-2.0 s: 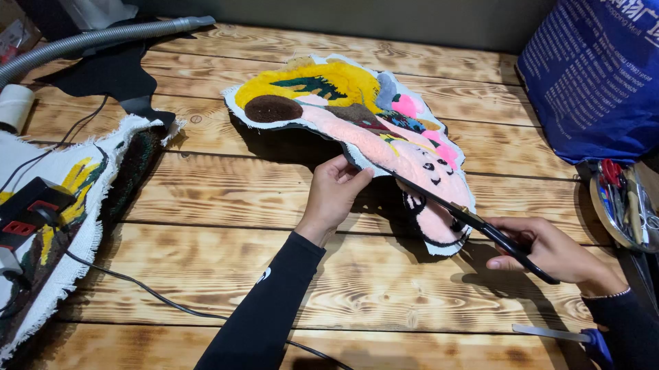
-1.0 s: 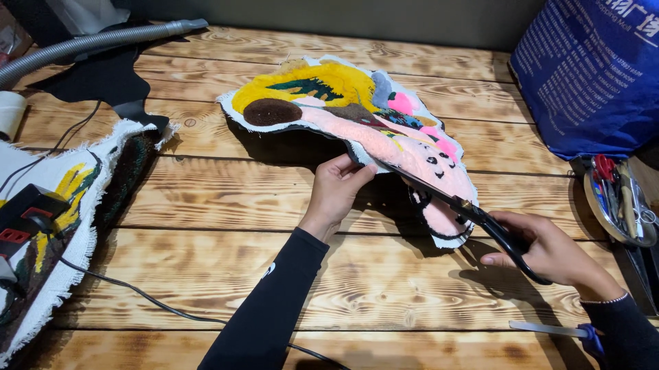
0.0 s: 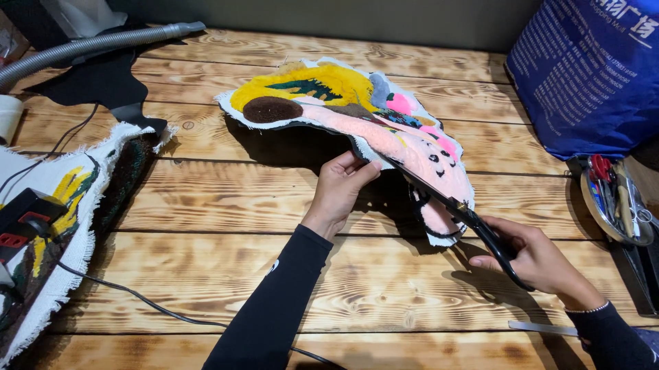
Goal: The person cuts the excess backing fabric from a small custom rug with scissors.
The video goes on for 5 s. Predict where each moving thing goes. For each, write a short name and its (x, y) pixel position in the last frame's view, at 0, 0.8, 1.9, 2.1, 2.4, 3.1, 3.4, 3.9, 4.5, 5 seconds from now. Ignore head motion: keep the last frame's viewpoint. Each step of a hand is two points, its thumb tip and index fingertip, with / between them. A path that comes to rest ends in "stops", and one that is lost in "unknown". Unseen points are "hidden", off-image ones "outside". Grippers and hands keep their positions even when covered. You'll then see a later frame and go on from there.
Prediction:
colorful tufted rug with pink and yellow design: (354, 123) (361, 125) (362, 121) (362, 120) (362, 120) (364, 119) (367, 120) stops
large black scissors: (461, 212) (471, 213) (478, 203) (479, 200) (478, 198) (480, 202) (482, 205) (483, 212) (485, 214) (487, 217)
left hand: (378, 165)/(380, 153) (376, 151)/(382, 158) (384, 156)/(385, 153) (384, 155)/(386, 152) (385, 153)/(386, 152) (386, 153)/(388, 153) (391, 153)/(393, 152) (399, 156)/(400, 156) stops
right hand: (474, 264)/(474, 222) (483, 266)/(485, 223) (497, 255)/(499, 218) (495, 250)/(499, 212) (495, 250)/(499, 211) (495, 258)/(497, 215) (493, 259)/(500, 218) (495, 265)/(495, 225) (495, 267)/(501, 224) (496, 265)/(497, 228)

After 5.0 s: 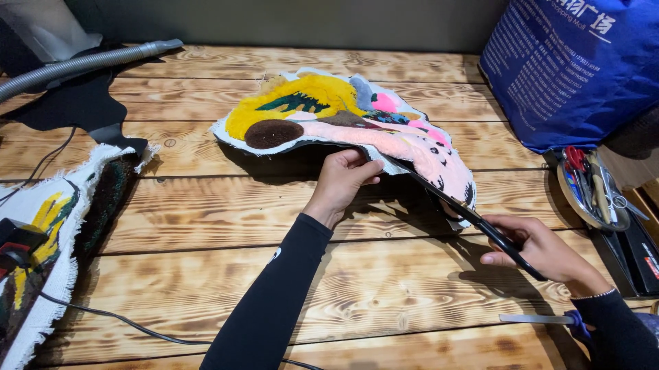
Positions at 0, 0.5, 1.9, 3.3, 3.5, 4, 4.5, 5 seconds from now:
large black scissors: (468, 214) (474, 216) (477, 218) stops
left hand: (381, 162)/(382, 159) (384, 163)/(385, 160) (382, 162)/(382, 170) (384, 166)/(383, 175) (383, 165)/(384, 172) (385, 169)/(385, 174) (385, 167)/(385, 174) (381, 160)/(383, 161)
right hand: (480, 261)/(479, 224) (492, 268)/(487, 225) (488, 262)/(486, 225) (493, 268)/(487, 232) (495, 267)/(486, 231) (493, 264)/(487, 229) (488, 259)/(488, 228) (494, 264)/(485, 225)

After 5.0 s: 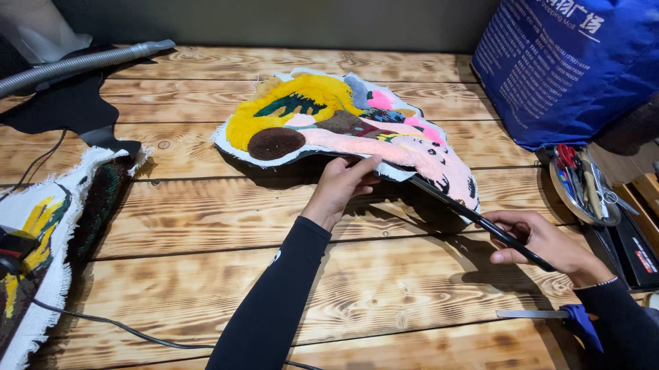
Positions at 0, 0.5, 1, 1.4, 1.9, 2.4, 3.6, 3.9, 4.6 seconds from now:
colorful tufted rug with pink and yellow design: (346, 128) (346, 127) (348, 124) (351, 121) (355, 118) (356, 118) (358, 118) stops
large black scissors: (475, 217) (476, 220) (478, 217) (492, 214) (500, 216) (504, 213) stops
left hand: (376, 160)/(378, 160) (372, 160)/(367, 154) (380, 160)/(374, 149) (393, 157)/(388, 149) (401, 152)/(398, 140) (402, 153)/(399, 140) (405, 155)/(403, 138) (407, 154)/(404, 141) (410, 157)/(408, 143)
right hand: (487, 261)/(478, 222) (488, 261)/(482, 225) (487, 261)/(485, 223) (515, 263)/(504, 222) (526, 263)/(501, 224) (516, 257)/(507, 211) (514, 257)/(511, 219) (519, 264)/(512, 219) (522, 263)/(511, 222)

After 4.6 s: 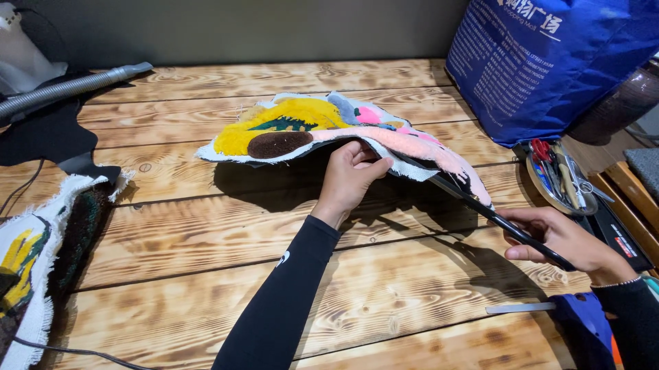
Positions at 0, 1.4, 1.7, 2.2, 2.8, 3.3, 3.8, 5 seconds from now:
colorful tufted rug with pink and yellow design: (341, 129) (343, 135) (344, 135) (346, 137) (346, 141) (343, 135) (348, 135) (350, 143)
large black scissors: (486, 212) (486, 217) (486, 217) (486, 218) (484, 222) (483, 215) (508, 212) (506, 218)
left hand: (389, 161)/(386, 147) (391, 167)/(387, 154) (393, 169)/(390, 158) (394, 170)/(391, 157) (373, 158)/(382, 172) (374, 162)/(373, 159) (395, 158)/(396, 150) (398, 169)/(399, 160)
right hand: (504, 255)/(491, 217) (507, 255)/(493, 220) (505, 254)/(491, 222) (494, 253)/(489, 226) (501, 263)/(494, 229) (504, 258)/(497, 224) (530, 267)/(528, 225) (522, 259)/(512, 221)

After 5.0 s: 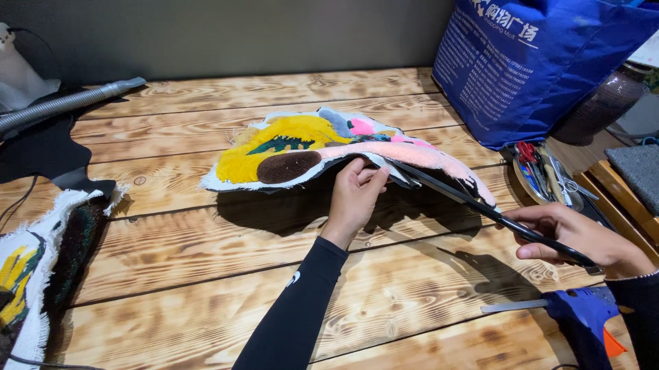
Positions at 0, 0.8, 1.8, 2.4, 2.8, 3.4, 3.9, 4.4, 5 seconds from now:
colorful tufted rug with pink and yellow design: (341, 147) (343, 147) (339, 153) (339, 146) (341, 143) (345, 143) (346, 143) (358, 149) (361, 157)
large black scissors: (492, 214) (490, 215) (480, 223) (483, 205) (486, 207) (491, 205) (493, 207) (507, 216) (518, 221)
left hand: (387, 170)/(388, 162) (387, 171)/(387, 165) (367, 171)/(373, 170) (374, 166)/(376, 163) (381, 163)/(380, 159) (385, 165)/(384, 160) (387, 166)/(386, 157) (410, 171)/(408, 163) (418, 178)/(415, 166)
right hand: (508, 252)/(498, 217) (513, 258)/(502, 223) (504, 259)/(491, 227) (501, 251)/(491, 207) (504, 246)/(493, 211) (508, 247)/(504, 212) (519, 256)/(510, 210) (530, 269)/(529, 227) (539, 275)/(537, 233)

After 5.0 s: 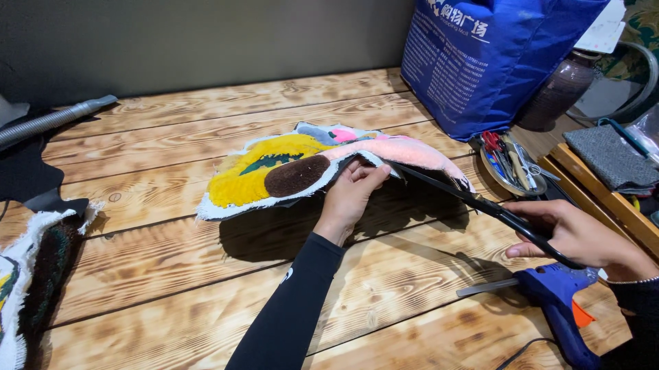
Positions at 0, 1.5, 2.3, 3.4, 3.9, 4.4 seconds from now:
colorful tufted rug with pink and yellow design: (333, 154) (335, 151) (325, 151) (313, 158) stops
large black scissors: (482, 205) (480, 209) (476, 202) (473, 194) stops
left hand: (387, 170)/(384, 160) (373, 157)/(370, 167) (366, 154)/(366, 161) (359, 156)/(353, 162) (358, 159)/(356, 165) (362, 162)/(360, 165)
right hand: (502, 253)/(500, 214) (505, 257)/(498, 220) (492, 249)/(488, 209) (498, 239)/(483, 198) (493, 237)/(485, 201) (501, 241)/(486, 202)

